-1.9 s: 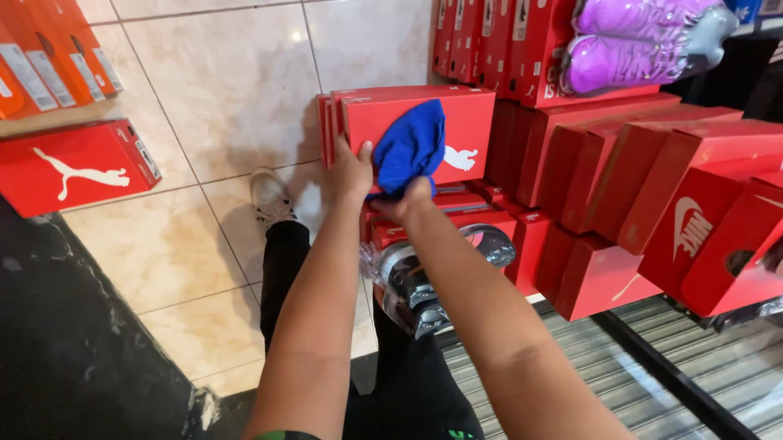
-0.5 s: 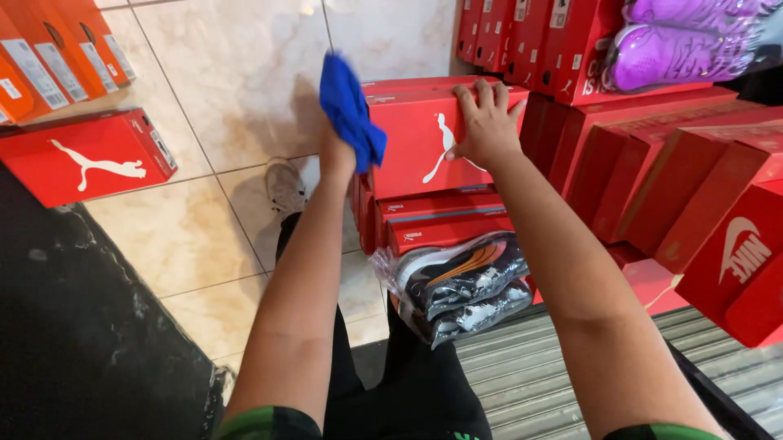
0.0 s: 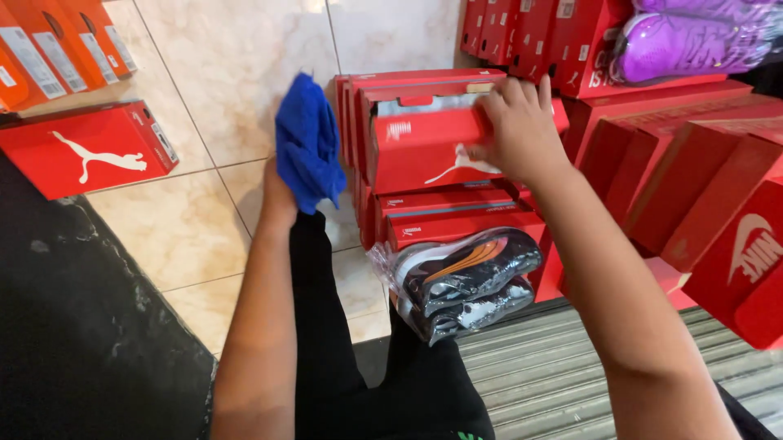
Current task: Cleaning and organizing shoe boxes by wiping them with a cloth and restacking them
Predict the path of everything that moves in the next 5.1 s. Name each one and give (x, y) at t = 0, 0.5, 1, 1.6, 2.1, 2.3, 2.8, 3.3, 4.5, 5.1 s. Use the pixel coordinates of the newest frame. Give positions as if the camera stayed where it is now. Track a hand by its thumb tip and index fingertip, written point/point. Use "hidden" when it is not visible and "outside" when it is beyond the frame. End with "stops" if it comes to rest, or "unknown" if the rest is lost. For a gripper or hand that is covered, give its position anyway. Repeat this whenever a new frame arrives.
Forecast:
blue cleaning cloth: (308, 144) (457, 208) (485, 200) (509, 167) (425, 202) (431, 228) (241, 104) (353, 197) (162, 324) (158, 217)
red Puma shoe box: (459, 141) (472, 156) (454, 143) (453, 152) (464, 155) (470, 156) (460, 134) (436, 126) (61, 261) (86, 179)
left hand: (307, 154)/(315, 152) (458, 178)/(436, 189) (494, 171)/(514, 164) (499, 183)/(519, 163) (414, 215)/(433, 198) (409, 243)/(433, 233) (234, 122)/(187, 63) (389, 140)/(359, 125) (92, 313)/(96, 282) (106, 199)/(105, 186)
right hand: (463, 156)/(484, 104) (487, 237)/(503, 230) (490, 248)/(493, 243) (487, 263)/(486, 255) (473, 253)/(489, 254) (482, 246)/(497, 244) (471, 114)/(466, 99) (487, 100)/(490, 111) (190, 217)/(199, 168) (163, 167)/(170, 138)

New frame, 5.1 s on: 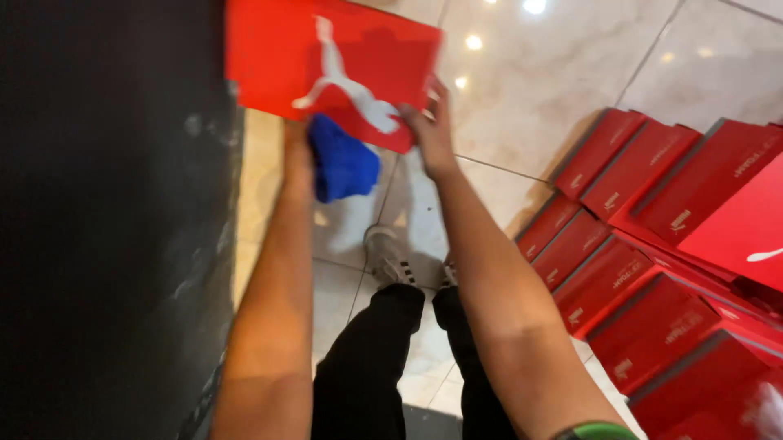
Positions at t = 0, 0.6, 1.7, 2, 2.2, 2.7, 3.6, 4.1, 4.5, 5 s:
blue cleaning cloth: (340, 161) (313, 134) (567, 392) outside outside outside outside outside outside (726, 212)
red Puma shoe box: (333, 71) (301, 48) (282, 33) stops
left hand: (307, 110)/(304, 93) (264, 90)/(288, 80) (542, 351)/(551, 336) outside outside outside outside outside outside outside
right hand: (403, 106)/(428, 77) (360, 73)/(370, 46) (586, 429)/(642, 377) outside outside outside outside outside outside (758, 146)/(745, 214)

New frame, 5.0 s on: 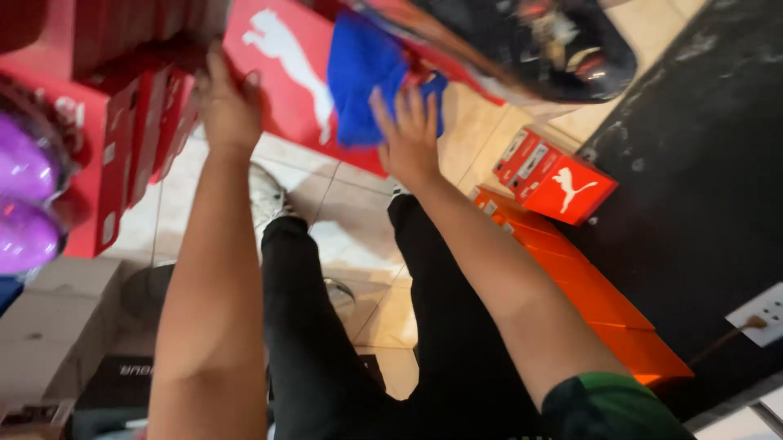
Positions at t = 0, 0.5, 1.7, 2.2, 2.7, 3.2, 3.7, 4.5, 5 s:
blue cleaning cloth: (373, 81) (357, 43) (387, 77) (407, 156) (182, 116) (327, 172) (339, 170) (223, 97) (251, 146)
left hand: (252, 76)/(212, 41) (256, 69)/(220, 30) (248, 66)/(210, 26) (259, 69)/(222, 33) (263, 67)/(229, 31) (261, 67)/(224, 26) (266, 147)/(257, 136) (206, 98)/(204, 97) (221, 139)/(236, 135)
right hand: (382, 147)/(376, 92) (325, 86)/(345, 21) (365, 102)/(362, 77) (393, 162)/(416, 151) (299, 122)/(293, 112) (332, 161)/(321, 162) (349, 187)/(344, 169) (358, 154)/(365, 76) (347, 190)/(337, 99)

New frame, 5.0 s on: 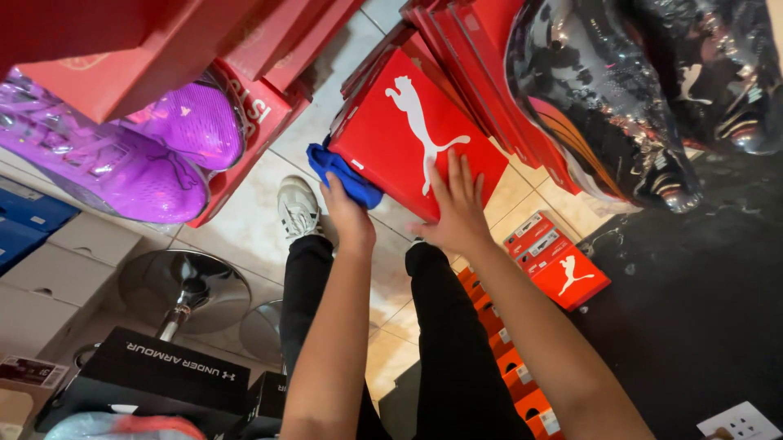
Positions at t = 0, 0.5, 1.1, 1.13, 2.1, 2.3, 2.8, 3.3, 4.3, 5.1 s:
blue cleaning cloth: (345, 176) (381, 148) (432, 146) (438, 151) (425, 126) (441, 132) (352, 190) (345, 235) (419, 303) (546, 303)
red Puma shoe box: (418, 137) (419, 143) (412, 144) (411, 145) (405, 154) (411, 149) (382, 162) (388, 155) (476, 243) (632, 306)
left hand: (327, 166)/(334, 165) (387, 165)/(375, 153) (477, 171)/(474, 157) (482, 183)/(479, 167) (468, 133)/(460, 119) (489, 171)/(478, 161) (338, 221)/(342, 212) (366, 211)/(339, 175) (433, 270)/(404, 239) (581, 300)/(568, 255)
right hand: (409, 232)/(428, 160) (483, 228)/(496, 171) (509, 221)/(519, 163) (509, 220)/(520, 161) (513, 220)/(527, 161) (511, 220)/(528, 161) (466, 247)/(477, 182) (388, 228)/(392, 182) (504, 286)/(514, 258) (639, 335)/(629, 313)

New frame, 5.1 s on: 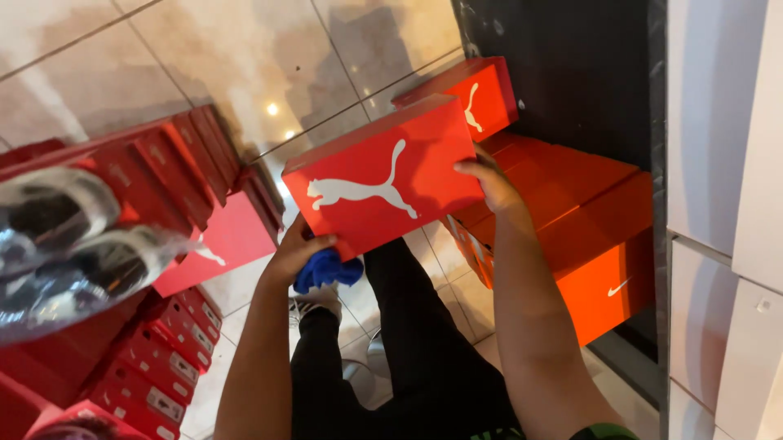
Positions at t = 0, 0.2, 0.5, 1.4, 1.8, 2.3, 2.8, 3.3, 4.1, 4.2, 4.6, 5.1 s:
blue cleaning cloth: (328, 270) (354, 236) (385, 207) (435, 183) (399, 204) (268, 297) (222, 288) (198, 240) (181, 240) (191, 240) (231, 231) (244, 231)
red Puma shoe box: (385, 178) (403, 155) (433, 139) (472, 122) (457, 123) stops
left hand: (339, 239)/(322, 202) (369, 203)/(350, 175) (401, 179)/(378, 149) (451, 160)/(422, 139) (392, 174)/(390, 175) (255, 285)/(271, 291) (224, 289)/(227, 285) (155, 259)/(159, 261) (165, 271)/(172, 270) stops
right hand: (446, 167)/(451, 136) (456, 135)/(475, 128) (476, 116)/(495, 118) (506, 113)/(533, 105) (458, 120)/(487, 96) (261, 327)/(253, 283) (227, 295)/(214, 284) (234, 260)/(203, 253) (178, 249)/(143, 239) (151, 251)/(129, 230) (182, 235)/(193, 209) (191, 235)/(207, 210)

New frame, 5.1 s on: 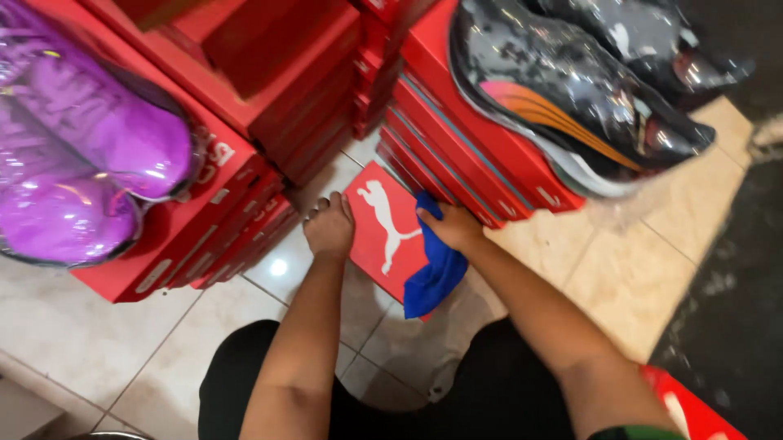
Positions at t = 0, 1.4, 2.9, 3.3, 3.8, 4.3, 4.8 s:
blue cleaning cloth: (436, 260) (395, 338) (386, 297) (364, 269) (379, 241) (430, 198) (419, 198)
red Puma shoe box: (394, 236) (394, 236) (394, 236) (394, 236) (403, 233) (402, 226) (401, 219)
left hand: (345, 197)/(337, 204) (349, 199)/(342, 203) (345, 254)/(356, 255) (324, 231)/(330, 241) (335, 196)/(352, 198) (447, 201)/(438, 184) (425, 202)/(421, 189)
right hand: (419, 210)/(434, 216) (414, 338)/(404, 342) (387, 256)/(406, 204) (388, 255)/(409, 205) (437, 287)/(438, 211) (488, 249)/(476, 197) (487, 245)/(466, 193)

